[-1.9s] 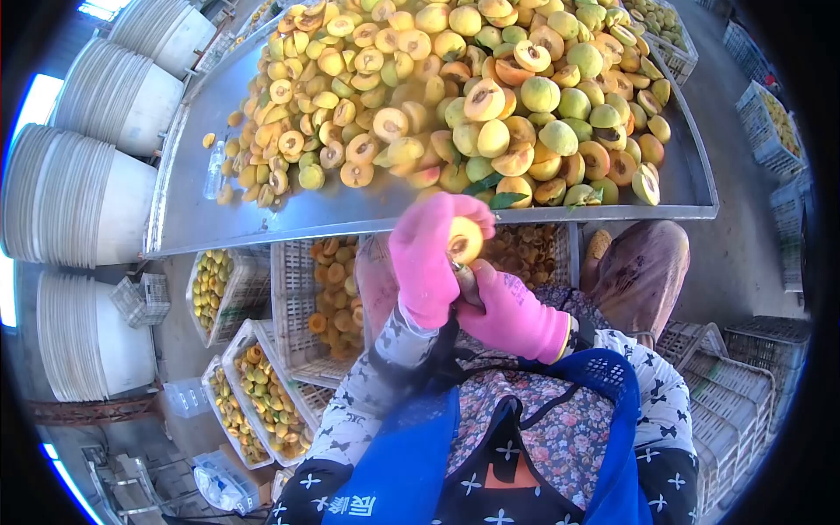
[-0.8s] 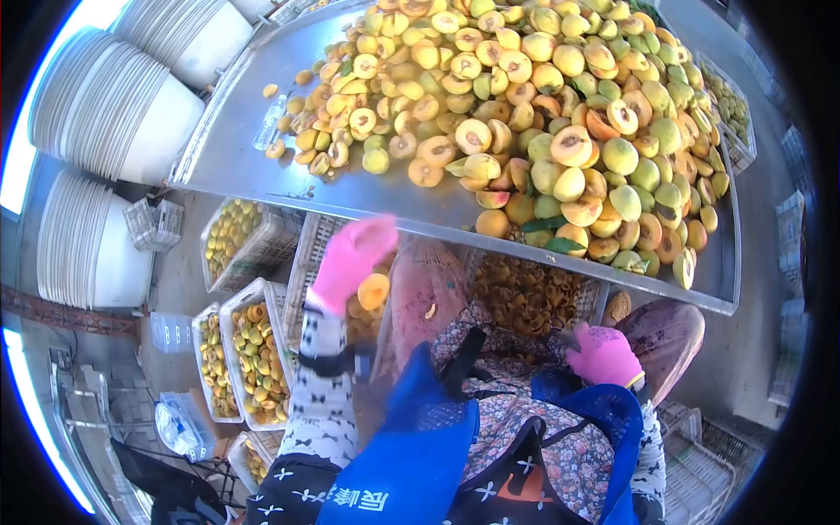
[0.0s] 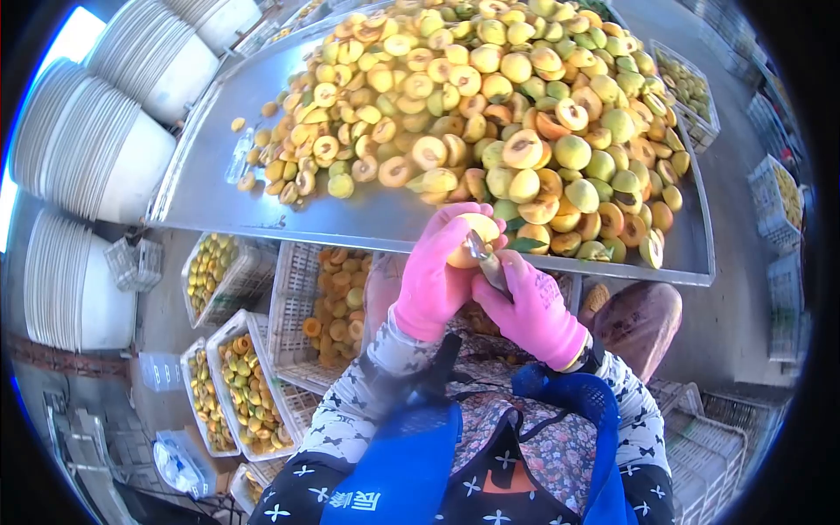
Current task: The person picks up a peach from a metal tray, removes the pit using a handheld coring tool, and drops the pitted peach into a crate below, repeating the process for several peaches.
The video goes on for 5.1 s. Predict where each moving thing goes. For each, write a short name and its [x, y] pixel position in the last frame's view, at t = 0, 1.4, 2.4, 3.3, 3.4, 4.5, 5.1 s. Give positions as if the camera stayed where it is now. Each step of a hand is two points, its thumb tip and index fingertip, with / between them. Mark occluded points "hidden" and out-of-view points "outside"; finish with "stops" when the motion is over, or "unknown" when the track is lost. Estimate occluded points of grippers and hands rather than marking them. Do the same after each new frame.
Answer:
metal coring tool: [490, 264] [505, 292] [515, 318] [516, 255] [516, 261] [521, 276] [516, 290]
yellow peach half: [472, 239] [510, 262] hidden hidden hidden hidden hidden
pale yellow peach half: [438, 181] [438, 181] [438, 181] [498, 240] [498, 243] [499, 254] [503, 265]
left hand: [455, 222]/[477, 206] [491, 223]/[510, 228] [431, 185]/[414, 156] [500, 247]/[508, 204] [504, 252]/[511, 219] [478, 222]/[504, 210] [511, 247]/[513, 223]
right hand: [481, 287]/[489, 262] [494, 319]/[506, 303] [517, 336]/[526, 322] [518, 276]/[531, 259] [518, 282]/[530, 267] [525, 293]/[530, 267] [507, 309]/[521, 287]

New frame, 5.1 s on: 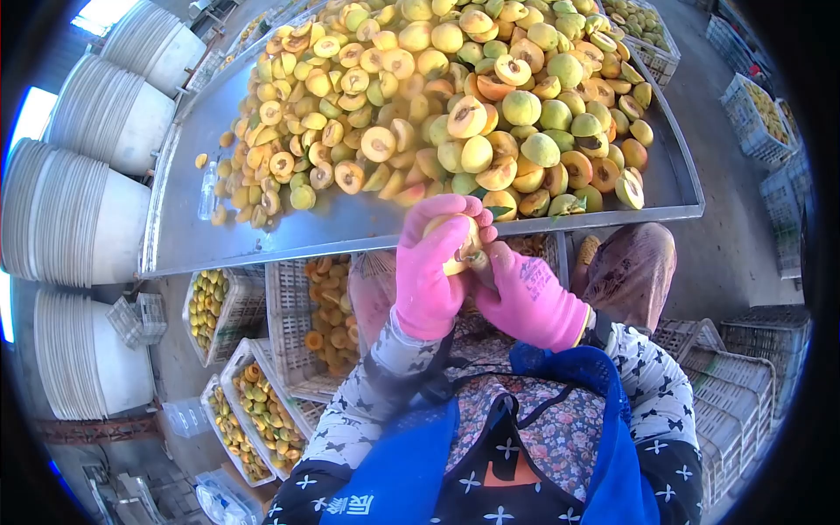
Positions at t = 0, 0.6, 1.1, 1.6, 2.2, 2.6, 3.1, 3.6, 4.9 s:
metal coring tool: [480, 265] [478, 268] [474, 282] [479, 289] [529, 258] [534, 262] [478, 194] [497, 233] [492, 287]
pale yellow peach half: [455, 243] [467, 239] [465, 249] [468, 260] [325, 302] hidden hidden hidden hidden
orange-yellow peach half: [349, 176] [349, 176] [349, 176] [349, 176] [349, 176] [357, 172] [441, 212] [441, 206] [479, 252]
left hand: [456, 223]/[454, 197] [455, 211]/[471, 206] [429, 202]/[473, 216] [454, 205]/[490, 245] [309, 225]/[316, 215] [365, 179]/[341, 168] [440, 203]/[441, 174] [457, 202]/[440, 167] [478, 207]/[505, 239]
right hand: [475, 287]/[485, 260] [476, 293]/[484, 269] [466, 312]/[468, 297] [474, 331]/[476, 326] [531, 272]/[541, 257] [533, 283]/[540, 265] [459, 215]/[465, 200] [492, 256]/[507, 231] [492, 323]/[494, 328]

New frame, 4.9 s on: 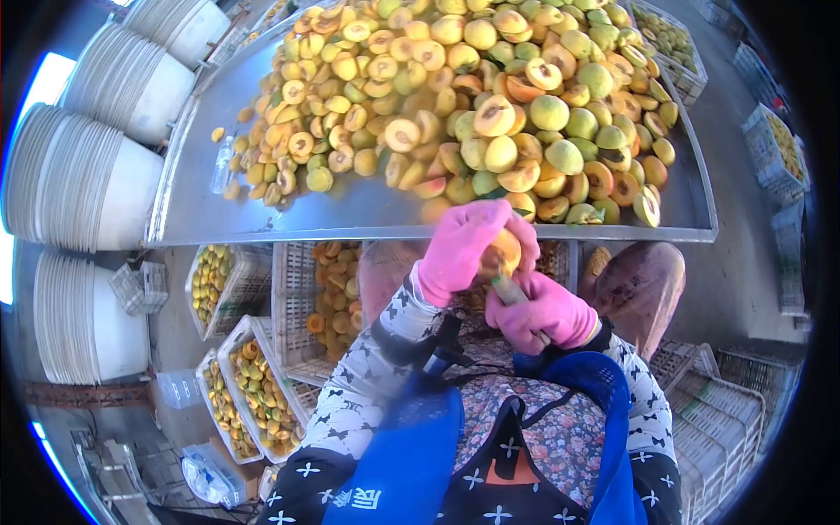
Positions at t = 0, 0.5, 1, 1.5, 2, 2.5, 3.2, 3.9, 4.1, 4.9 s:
metal coring tool: [507, 289] [520, 295] [517, 215] [497, 277] [497, 246] [500, 264] [487, 298] [563, 268] [556, 266] [519, 227]
yellow peach half: [402, 135] [402, 135] [424, 183] [464, 216] [466, 222] [489, 230] [472, 241] hidden hidden hidden
yellow peach half: [366, 161] [366, 161] [366, 161] [366, 161] [366, 161] [366, 161] [366, 161] hidden hidden [410, 150]
left hand: [504, 209]/[526, 243] [383, 135]/[353, 110] [433, 172]/[431, 151] [437, 190]/[455, 165] [469, 207]/[465, 180] [474, 181]/[499, 189] [484, 197]/[504, 220] [337, 158]/[326, 147] [351, 152]/[339, 134] [415, 150]/[424, 118]
right hand: [504, 325]/[505, 330] [521, 314]/[536, 305] [492, 238]/[500, 218] [488, 306]/[499, 286] [489, 262]/[503, 251] [482, 297]/[483, 297] [481, 333]/[475, 332] [558, 291]/[564, 278] [548, 288]/[555, 271] [505, 259]/[511, 211]

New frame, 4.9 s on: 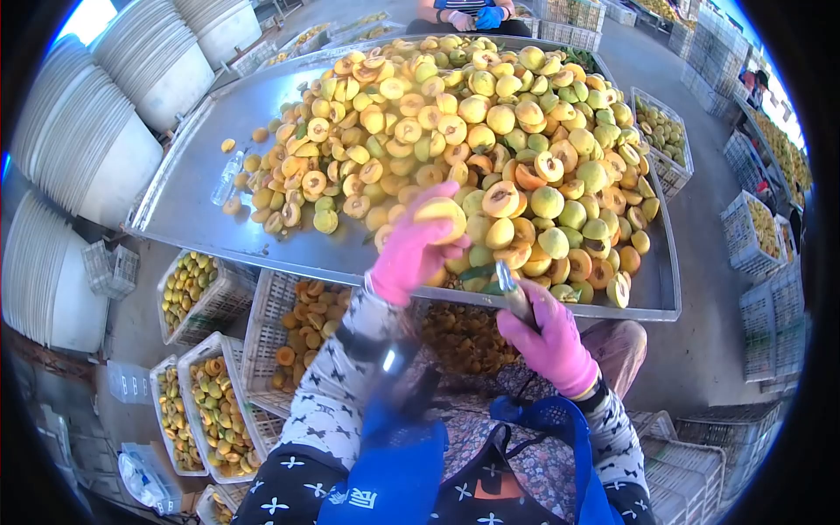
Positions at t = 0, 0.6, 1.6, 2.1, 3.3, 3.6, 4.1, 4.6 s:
metal coring tool: [516, 298] [506, 295] [494, 307] [482, 326] [465, 342] [461, 377] [527, 347] [563, 281]
yellow peach half: [440, 220] [482, 278] [479, 284] [487, 293] [463, 308] [427, 316] hidden hidden
large orange peach half: [500, 199] [500, 199] [500, 199] [500, 199] [500, 199] [500, 199] [507, 232] [513, 276]
left hand: [444, 222]/[453, 194] [498, 284]/[493, 256] [482, 269]/[487, 260] [474, 263]/[496, 277] [440, 265]/[473, 285] [425, 282]/[440, 297] [506, 193]/[483, 169] [540, 275]/[541, 241]
right hand: [501, 322]/[511, 284] [498, 314]/[518, 290] [486, 329]/[499, 314] [471, 347]/[479, 324] [455, 374]/[455, 368] [461, 407]/[456, 400] [524, 369]/[535, 354] [538, 290]/[549, 281]

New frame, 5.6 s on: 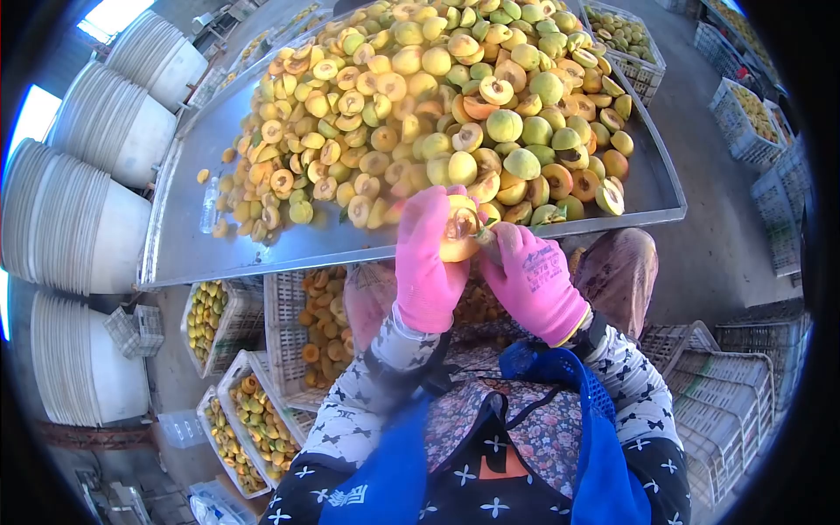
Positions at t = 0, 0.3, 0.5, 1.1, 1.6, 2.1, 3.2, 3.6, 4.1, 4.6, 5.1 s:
metal coring tool: [487, 240] [485, 243] [480, 256] [466, 265] [470, 274] [443, 305] [552, 262] [493, 216] [476, 249] [477, 254] [465, 277]
large orange peach half: [458, 228] [458, 234] [454, 236] [458, 230] [461, 243] [445, 264] hidden hidden hidden hidden hidden
round yellow peach half: [462, 168] [462, 168] [462, 168] [462, 168] [462, 168] [462, 168] [451, 188] [467, 261] [444, 236] [456, 240] [455, 245]
left hand: [452, 211]/[451, 194] [460, 217]/[451, 200] [454, 216]/[446, 195] [426, 196]/[455, 196] [443, 193]/[470, 218] [438, 223]/[459, 251] [456, 202]/[461, 160] [450, 243]/[463, 203] [435, 215]/[450, 190] [441, 209]/[450, 193] [436, 207]/[453, 207]
right hand: [485, 259]/[497, 242] [491, 265]/[500, 240] [480, 276]/[489, 258] [459, 292]/[466, 282] [465, 309]/[467, 309] [443, 341]/[437, 339] [548, 282]/[553, 262] [471, 248]/[470, 227] [478, 265]/[482, 242] [481, 271]/[488, 249] [454, 292]/[468, 282]

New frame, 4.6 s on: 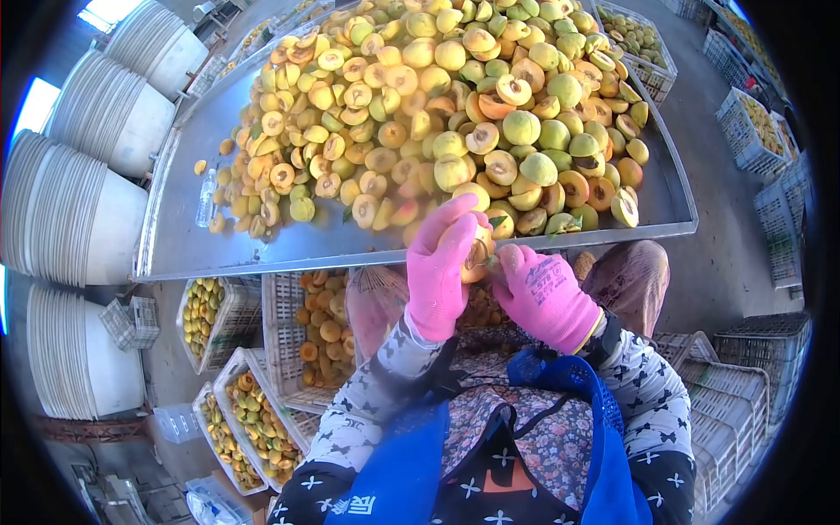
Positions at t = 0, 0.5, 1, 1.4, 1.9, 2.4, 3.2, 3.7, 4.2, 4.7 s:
metal coring tool: [493, 266] [480, 290] [498, 306] [505, 298] [490, 306] [519, 297] [503, 260] [496, 263] [483, 282] [485, 286]
yellow-green peach half: [471, 197] [471, 197] [471, 197] [471, 197] [471, 197] [471, 211] [470, 242] [474, 246] [469, 250] [468, 260]
left hand: [461, 220]/[470, 201] [455, 217]/[472, 217] [443, 206]/[480, 235] [293, 256]/[307, 250] [280, 339]/[287, 333] [476, 212]/[497, 192] [440, 213]/[468, 197] [478, 226]/[476, 208] [445, 215]/[472, 219] [465, 236]/[478, 230]
right hand: [496, 283]/[505, 261] [469, 305]/[482, 295] [493, 348]/[499, 352] [499, 321]/[504, 315] [487, 328]/[495, 319] [515, 316]/[522, 300] [498, 280]/[512, 252] [490, 283]/[505, 266] [478, 294]/[488, 282] [480, 304]/[486, 285]

